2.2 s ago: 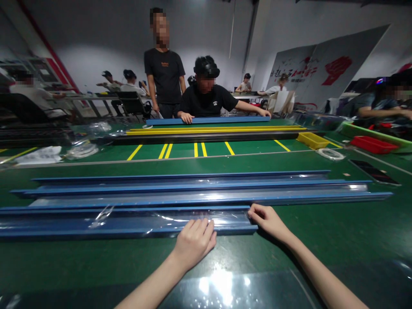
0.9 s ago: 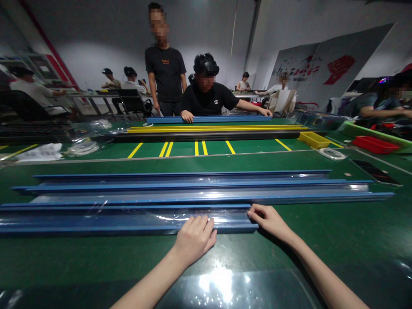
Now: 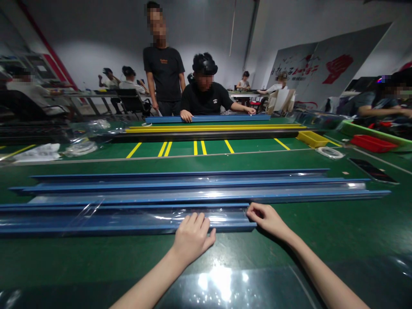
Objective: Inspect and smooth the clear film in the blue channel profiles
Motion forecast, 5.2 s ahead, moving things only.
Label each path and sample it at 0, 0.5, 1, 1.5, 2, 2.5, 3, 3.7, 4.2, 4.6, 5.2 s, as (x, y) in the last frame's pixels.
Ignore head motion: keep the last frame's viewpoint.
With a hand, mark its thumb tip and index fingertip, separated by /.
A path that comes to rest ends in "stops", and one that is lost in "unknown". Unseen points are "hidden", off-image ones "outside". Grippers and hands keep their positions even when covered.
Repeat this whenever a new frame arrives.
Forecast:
blue channel profile: (122, 220) (122, 220) (122, 220) (122, 220) (115, 222) (102, 225) (94, 228) (91, 231) (89, 232) (97, 228) (99, 218)
clear film strip: (162, 217) (153, 218) (145, 217) (143, 218) (140, 219) (135, 219) (132, 220) (131, 221) (135, 219) (137, 218) (138, 209)
left hand: (211, 227)/(207, 225) (216, 229)/(206, 228) (212, 229)/(204, 227) (213, 228)/(206, 226) (213, 229)/(206, 226) (214, 228)/(207, 224) (213, 227)/(208, 223) (214, 227)/(207, 226) (206, 219)/(199, 216) (193, 211)/(185, 212) (193, 200)/(186, 202)
right hand: (248, 213)/(249, 218) (249, 213)/(249, 218) (248, 213)/(249, 218) (249, 213)/(249, 218) (254, 208)/(256, 219) (224, 214)/(229, 223) (222, 211)/(226, 220) (224, 212)/(226, 219) (237, 207)/(242, 214) (236, 204)/(241, 213) (231, 192)/(237, 200)

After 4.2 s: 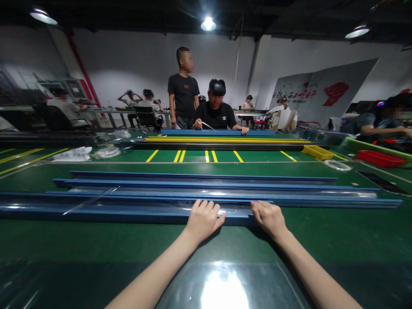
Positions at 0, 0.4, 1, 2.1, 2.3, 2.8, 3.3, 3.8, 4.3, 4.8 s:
blue channel profile: (130, 210) (134, 209) (133, 203) (137, 203) (137, 203) (140, 203) (143, 204) (143, 205) stops
clear film strip: (160, 209) (161, 208) (161, 202) (161, 203) (161, 203) (163, 203) stops
left hand: (224, 214)/(216, 212) (211, 206)/(202, 208) (210, 198)/(203, 200) (210, 203)/(203, 208) (210, 203)/(203, 209) (209, 203)/(205, 208) (211, 205)/(205, 211) (215, 210)/(206, 209) stops
right hand: (252, 204)/(255, 214) (250, 202)/(254, 213) (245, 192)/(250, 202) (246, 197)/(249, 205) (246, 197)/(249, 205) (243, 201)/(247, 208) (240, 208)/(237, 203) (239, 210)/(236, 199) (238, 210)/(233, 207) (235, 209)/(238, 211)

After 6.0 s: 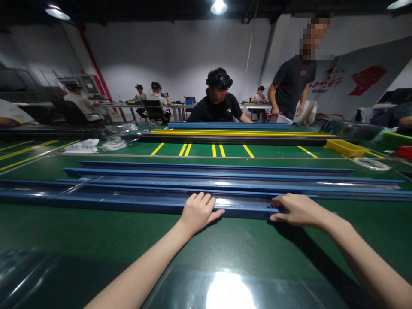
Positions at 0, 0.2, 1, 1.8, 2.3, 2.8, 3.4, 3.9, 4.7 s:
blue channel profile: (160, 203) (160, 203) (162, 202) (161, 202) (161, 203) (161, 202) (161, 203) (172, 202) (172, 203)
clear film strip: (183, 202) (183, 202) (183, 201) (184, 202) (184, 202) (183, 201) (186, 203) (197, 202) (195, 202)
left hand: (223, 210)/(211, 205) (223, 210)/(211, 206) (223, 210)/(212, 208) (223, 210)/(212, 208) (224, 211)/(212, 208) (224, 211)/(213, 207) (225, 216)/(221, 206) (226, 216)/(221, 202) (226, 215)/(222, 198)
right hand: (271, 215)/(277, 211) (251, 214)/(255, 210) (248, 214)/(253, 209) (248, 213)/(252, 209) (249, 212)/(250, 209) (244, 211)/(249, 213) (257, 208)/(262, 212) (275, 212)/(279, 212) (247, 213)/(253, 212)

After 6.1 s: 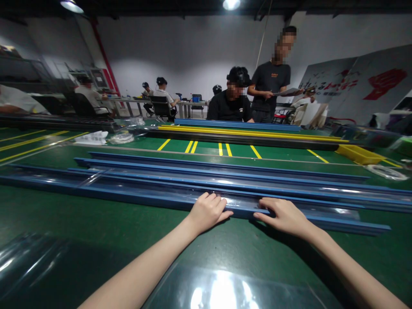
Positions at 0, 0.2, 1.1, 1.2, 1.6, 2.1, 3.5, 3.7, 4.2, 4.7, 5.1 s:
right hand: (255, 213)/(264, 215) (255, 213)/(263, 215) (256, 217)/(249, 205) stops

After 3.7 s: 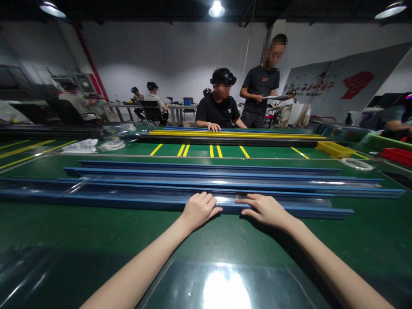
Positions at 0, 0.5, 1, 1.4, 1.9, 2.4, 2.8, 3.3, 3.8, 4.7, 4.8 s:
left hand: (222, 210)/(212, 206) (222, 209)/(212, 206) (221, 210)/(212, 205) (219, 210)/(213, 206) (215, 212)/(214, 203) (196, 210)/(187, 201) (193, 209)/(183, 204) stops

